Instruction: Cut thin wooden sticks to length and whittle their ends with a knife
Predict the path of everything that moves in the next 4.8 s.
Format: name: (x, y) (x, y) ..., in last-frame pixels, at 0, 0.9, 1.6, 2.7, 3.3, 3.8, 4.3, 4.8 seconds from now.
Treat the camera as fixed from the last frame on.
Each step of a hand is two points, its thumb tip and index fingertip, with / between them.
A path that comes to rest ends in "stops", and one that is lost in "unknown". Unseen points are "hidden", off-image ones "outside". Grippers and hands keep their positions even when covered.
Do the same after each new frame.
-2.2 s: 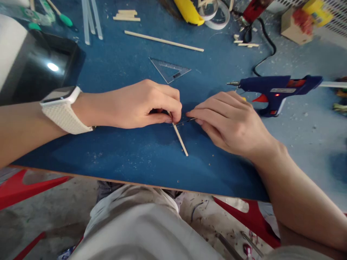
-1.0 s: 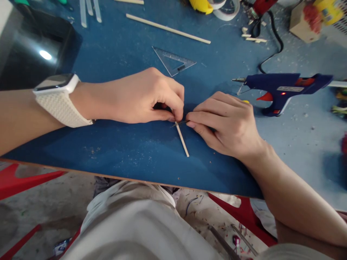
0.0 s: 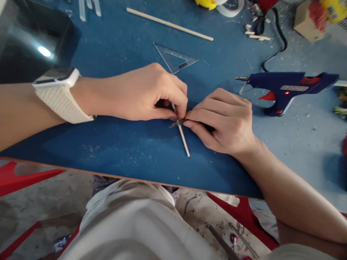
yellow utility knife: (182, 122) (183, 121) (183, 121) (180, 122) (187, 120) (185, 121) (182, 122) (189, 123)
left hand: (178, 114)/(176, 124) (180, 117)/(177, 124) (180, 115)/(176, 125) (178, 112)/(174, 125) (183, 115)/(177, 126) (192, 112)/(179, 123) (190, 110)/(176, 124) (192, 114)/(176, 124)

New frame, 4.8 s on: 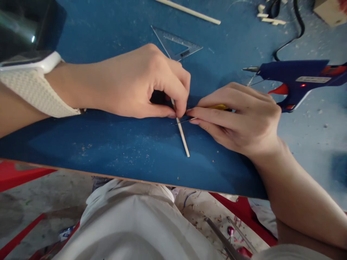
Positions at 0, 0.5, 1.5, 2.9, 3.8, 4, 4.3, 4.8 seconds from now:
short thin wooden stick: (178, 121) (176, 121) (175, 123) (173, 127) stops
yellow utility knife: (190, 119) (188, 119) (185, 121) (182, 125) (191, 121) (181, 125) (182, 124) (184, 122)
left hand: (194, 109)/(175, 121) (173, 110)/(173, 121) (175, 109)/(170, 123) (176, 111)/(171, 125) (180, 110)/(168, 125) (183, 110)/(169, 124) (181, 110)/(169, 123) (180, 108)/(169, 123)
right hand: (190, 117)/(184, 115) (192, 116)/(185, 118) (189, 118)/(188, 119) (187, 121)/(191, 128) (188, 119)/(200, 129) (184, 122)/(195, 130) (191, 122)/(198, 130) (188, 124)/(189, 127)

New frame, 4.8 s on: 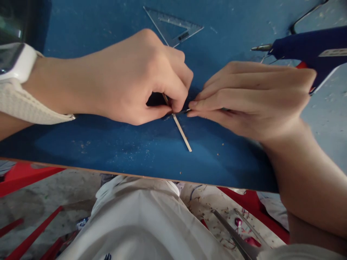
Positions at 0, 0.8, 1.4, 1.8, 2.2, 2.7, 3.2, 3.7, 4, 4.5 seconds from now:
yellow utility knife: (186, 110) (193, 109) (194, 108) (191, 109) (187, 112) (189, 111) (190, 110) (185, 113) (188, 114) (190, 112)
left hand: (180, 94)/(170, 114) (179, 92)/(175, 111) (182, 96)/(167, 113) (181, 98)/(164, 116) (183, 101)/(168, 119) (184, 99)/(164, 116) (183, 102)/(167, 115) (182, 102)/(163, 114) stops
right hand: (190, 112)/(191, 115) (197, 107)/(197, 110) (197, 109)/(198, 113) (197, 107)/(197, 113) (194, 109)/(195, 115) (196, 108)/(197, 112) (192, 109)/(195, 113) (196, 108)/(198, 114) stops

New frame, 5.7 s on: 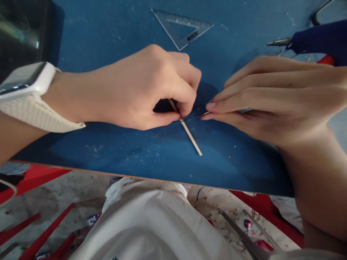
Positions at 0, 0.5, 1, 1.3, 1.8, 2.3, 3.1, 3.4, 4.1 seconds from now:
yellow utility knife: (205, 113) (205, 113) (203, 114) (191, 119) (194, 118) (195, 118) (196, 117) (202, 114) (201, 116)
left hand: (191, 103)/(174, 117) (186, 105)/(176, 120) (184, 104)/(173, 117) (182, 104)/(177, 121) (188, 104)/(179, 122) (186, 104)/(180, 123) (182, 103)/(203, 102) (186, 101)/(194, 102) (187, 96)/(194, 104)
right hand: (208, 110)/(207, 115) (206, 114)/(207, 115) (208, 111)/(210, 116) (199, 114)/(202, 120) (200, 117)/(202, 122) (201, 115)/(203, 119) (202, 113)/(208, 118) (209, 106)/(210, 117) (210, 108)/(212, 117)

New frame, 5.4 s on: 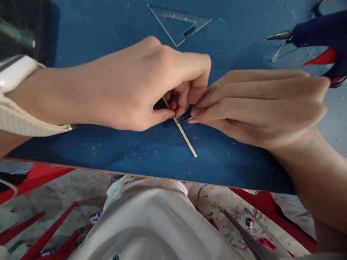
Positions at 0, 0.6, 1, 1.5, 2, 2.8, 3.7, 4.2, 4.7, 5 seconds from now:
short thin wooden stick: (177, 122) (177, 123) (176, 122) (177, 123) (176, 123) (176, 123) (177, 124) (177, 125) (174, 123) (169, 126)
yellow utility knife: (189, 118) (193, 116) (197, 113) (191, 119) (197, 114) (200, 111) (191, 117) (189, 118) (201, 107) (205, 112)
left hand: (173, 107)/(187, 108) (174, 105)/(185, 110) (174, 103)/(185, 113) (175, 100)/(187, 112) (177, 97)/(182, 111) (176, 103)/(182, 113) (173, 101)/(185, 112) (172, 101)/(183, 112) (171, 101)/(180, 113) (171, 101)/(173, 115)
right hand: (193, 118)/(197, 120) (198, 116)/(198, 121) (197, 116)/(200, 118) (195, 116)/(196, 117) (207, 108)/(202, 110) (199, 111)/(197, 113) (195, 113)/(193, 113) (194, 113)/(195, 113) (200, 109)/(203, 109) (204, 110)/(208, 107)

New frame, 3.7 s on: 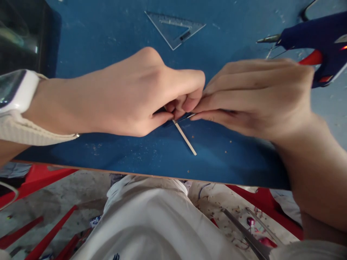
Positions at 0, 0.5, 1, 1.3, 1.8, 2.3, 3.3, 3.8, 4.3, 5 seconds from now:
short thin wooden stick: (176, 123) (176, 124) (173, 122) (169, 126) (169, 127) (170, 127) (165, 121) (165, 121) (168, 125) (168, 124)
yellow utility knife: (190, 116) (187, 117) (199, 106) (203, 111) (204, 110) (204, 110) (203, 110) (201, 112) (189, 118) (188, 116)
left hand: (171, 102)/(183, 112) (171, 102)/(182, 112) (170, 101)/(178, 113) (170, 101)/(172, 114) (174, 104)/(168, 110) (174, 102)/(169, 109) (158, 102)/(164, 61) (171, 105)/(170, 115) (171, 110)/(166, 124) (175, 108)/(171, 122)
right hand: (193, 113)/(191, 113) (192, 113)/(193, 112) (198, 109)/(201, 109) (202, 110)/(206, 107) (202, 111)/(207, 109) (201, 113)/(206, 107) (201, 107)/(206, 109) (202, 111)/(201, 111) (199, 111)/(194, 115) (193, 112)/(190, 116)

